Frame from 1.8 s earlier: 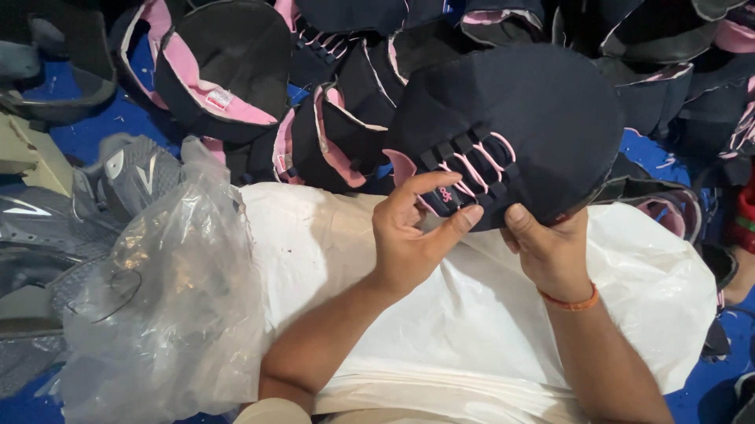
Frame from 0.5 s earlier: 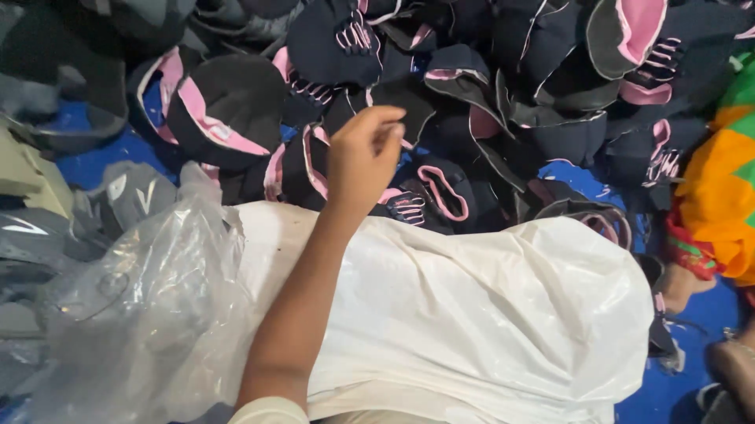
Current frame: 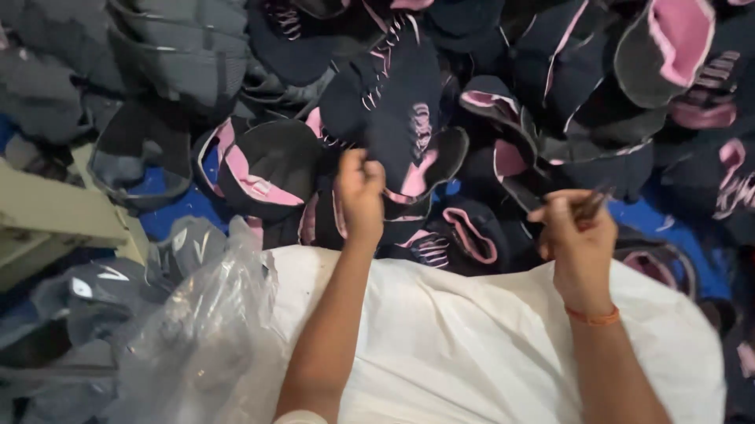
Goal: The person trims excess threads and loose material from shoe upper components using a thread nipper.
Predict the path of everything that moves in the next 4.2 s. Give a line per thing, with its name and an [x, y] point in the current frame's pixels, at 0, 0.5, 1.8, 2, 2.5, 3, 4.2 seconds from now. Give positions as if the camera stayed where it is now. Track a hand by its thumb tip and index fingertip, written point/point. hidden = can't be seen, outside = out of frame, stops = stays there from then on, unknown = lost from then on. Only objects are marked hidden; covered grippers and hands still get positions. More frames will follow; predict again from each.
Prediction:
navy shoe upper with pink laces: [401, 112] [488, 175] [506, 164] [542, 147] [554, 147] [500, 180] [449, 187]
red-handled thread nipper: [584, 207] [571, 210] [591, 212] [607, 214] [626, 201] [579, 194] [551, 219]
left hand: [377, 159]/[374, 150] [395, 173]/[412, 169] [377, 207]/[370, 207] [227, 151]/[221, 160] [349, 170]/[344, 140] [454, 231]/[429, 161] [405, 196]/[416, 172]
right hand: [563, 193]/[557, 191] [518, 212]/[532, 173] [544, 198]/[558, 173] [561, 191]/[569, 181] [602, 179]/[578, 188] [574, 190]/[551, 214] [525, 224]/[509, 203]

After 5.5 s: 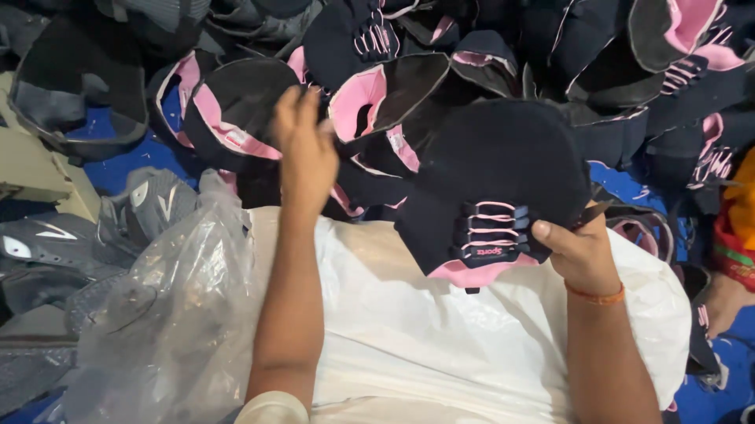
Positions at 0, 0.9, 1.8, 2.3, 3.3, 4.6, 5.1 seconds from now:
navy shoe upper with pink laces: [495, 191] [515, 178] [526, 166] [525, 166] [501, 181] hidden hidden
navy shoe upper with pink laces: [385, 100] [385, 100] [385, 100] [385, 100] [385, 100] [405, 69] [452, 175]
red-handled thread nipper: [587, 214] [607, 187] [604, 198] [611, 200] [595, 205] hidden [542, 186]
left hand: [318, 113]/[315, 92] [447, 232]/[471, 198] [458, 173]/[473, 166] [449, 180]/[479, 171] [464, 193]/[453, 152] [394, 122]/[392, 89] [406, 172]/[408, 166]
right hand: [531, 228]/[530, 176] [570, 204]/[569, 163] [571, 222]/[542, 187] [585, 225]/[552, 185] [553, 196]/[561, 162] unknown

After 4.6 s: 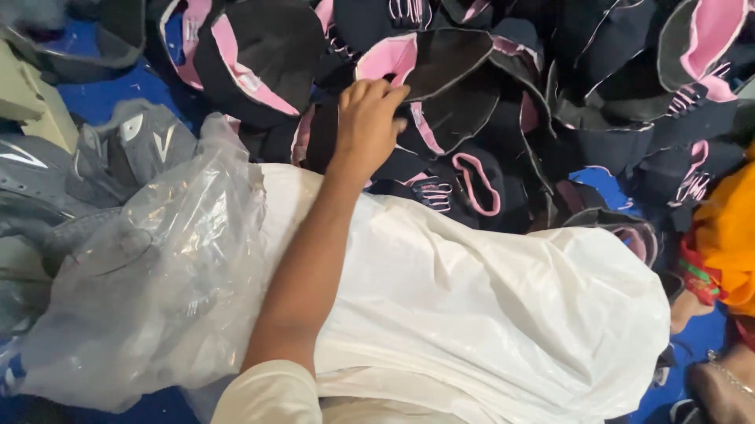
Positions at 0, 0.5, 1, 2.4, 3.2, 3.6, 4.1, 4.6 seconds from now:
navy shoe upper with pink laces: [419, 65] [470, 184] [613, 142] [520, 190] [500, 224] [482, 215] [513, 186] [539, 186]
red-handled thread nipper: hidden [555, 200] [663, 214] [598, 222] [563, 253] [573, 238] [581, 241] [554, 247]
left hand: [402, 120]/[403, 85] [419, 177]/[419, 171] [329, 147]/[331, 156] [461, 221]/[470, 189] [474, 226]/[477, 225] [436, 192]/[427, 197] [469, 217]/[459, 206] [500, 239]/[485, 202]

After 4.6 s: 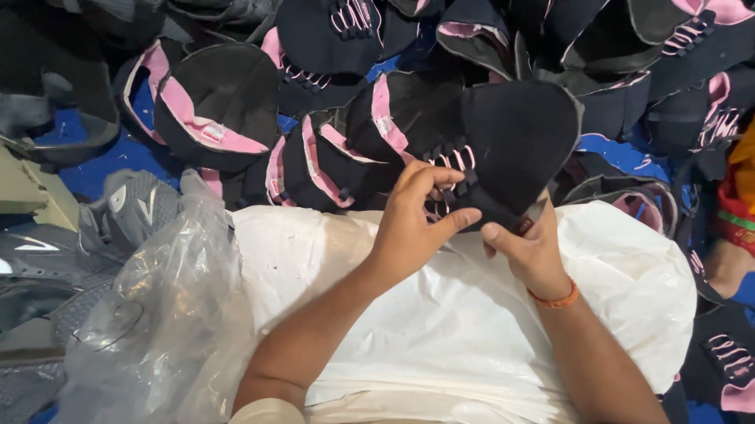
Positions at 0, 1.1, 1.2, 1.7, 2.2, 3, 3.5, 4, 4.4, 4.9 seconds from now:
navy shoe upper with pink laces: [501, 153] [510, 146] [513, 145] [503, 148] [512, 141] [495, 152] [485, 157] [478, 156] [455, 151] [461, 141]
red-handled thread nipper: [533, 213] hidden hidden hidden hidden hidden hidden hidden [588, 171] [466, 190]
left hand: [474, 211]/[456, 174] [473, 198]/[471, 190] [474, 197]/[471, 184] [466, 187]/[464, 183] [422, 163]/[422, 168] [477, 196]/[464, 187] [465, 190]/[462, 187] [441, 178]/[436, 184] [433, 167]/[428, 170] [448, 171]/[443, 173]
right hand: [486, 219]/[505, 173] [521, 187]/[503, 180] [520, 188]/[503, 180] [509, 191]/[490, 199] [533, 177]/[510, 194] [503, 197]/[488, 204] [488, 207]/[477, 215] [490, 197]/[478, 208] [593, 173]/[568, 158] [462, 204]/[472, 183]

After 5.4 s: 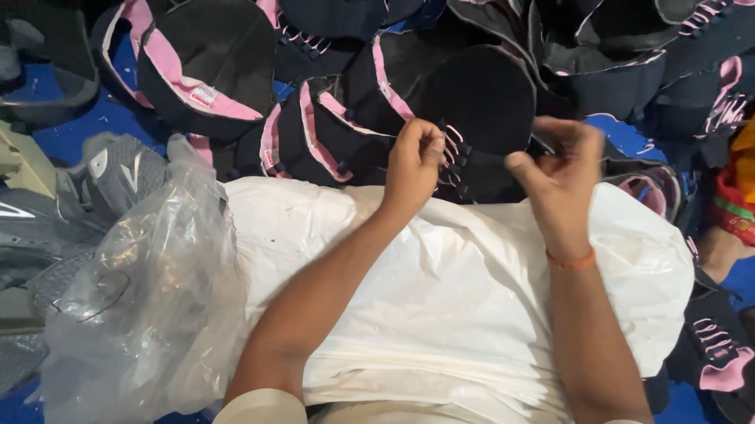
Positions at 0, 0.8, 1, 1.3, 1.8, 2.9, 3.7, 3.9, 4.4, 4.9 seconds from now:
navy shoe upper with pink laces: [475, 120] [513, 167] [506, 175] [493, 178] [486, 181] [463, 161] [472, 164] [472, 165] [455, 169] [458, 177]
red-handled thread nipper: [560, 144] [614, 178] [604, 189] [592, 186] [577, 182] [503, 180] [480, 189] [478, 188] [484, 185] [477, 194]
left hand: [443, 138]/[438, 141] [440, 174]/[447, 119] [441, 183]/[479, 171] [422, 169]/[428, 171] [424, 171]/[441, 165] [421, 155]/[428, 153] [427, 164]/[440, 163] [428, 165]/[442, 164] [416, 157]/[440, 152] [419, 198]/[432, 191]
right hand: [520, 147]/[554, 130] [563, 184]/[572, 153] [553, 197]/[567, 141] [544, 194]/[556, 150] [533, 187]/[544, 181] [499, 184]/[525, 173] [467, 199]/[488, 180] [466, 203]/[482, 182] [464, 207]/[496, 188] [462, 216]/[491, 195]

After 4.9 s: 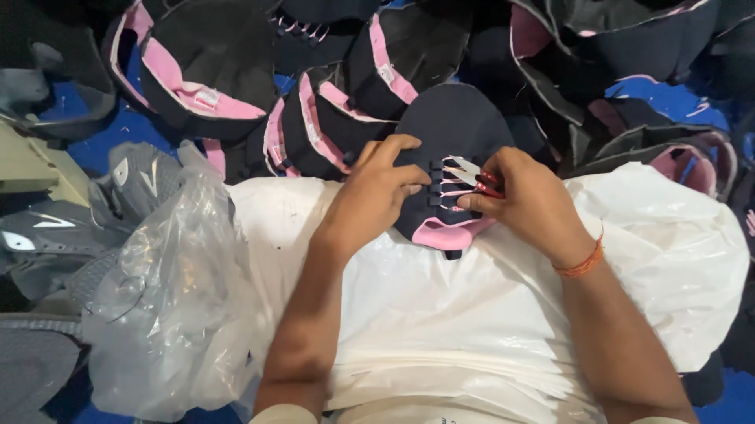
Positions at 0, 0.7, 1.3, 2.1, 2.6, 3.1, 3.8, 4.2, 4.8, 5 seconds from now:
navy shoe upper with pink laces: [452, 165] [454, 150] [455, 150] [463, 149] [457, 148] [477, 149] [482, 121] [495, 129] [512, 119] [503, 121]
red-handled thread nipper: [477, 179] [466, 197] [480, 174] [574, 174] [567, 171] [586, 162] [590, 165] [603, 158] [620, 154] [619, 156]
left hand: [412, 189]/[425, 182] [409, 177]/[417, 176] [410, 162]/[411, 147] [407, 181]/[413, 133] [399, 157]/[395, 134] [338, 125]/[350, 130] [486, 226]/[494, 196] [442, 202]/[441, 202] [421, 180]/[414, 171] [449, 208]/[450, 190]
right hand: [461, 204]/[492, 180] [464, 214]/[487, 187] [483, 193]/[495, 177] [521, 209]/[517, 170] [520, 207]/[518, 158] [531, 204]/[524, 169] [521, 186]/[536, 160] [526, 183]/[535, 158] [562, 176]/[578, 145] [564, 178]/[578, 146]

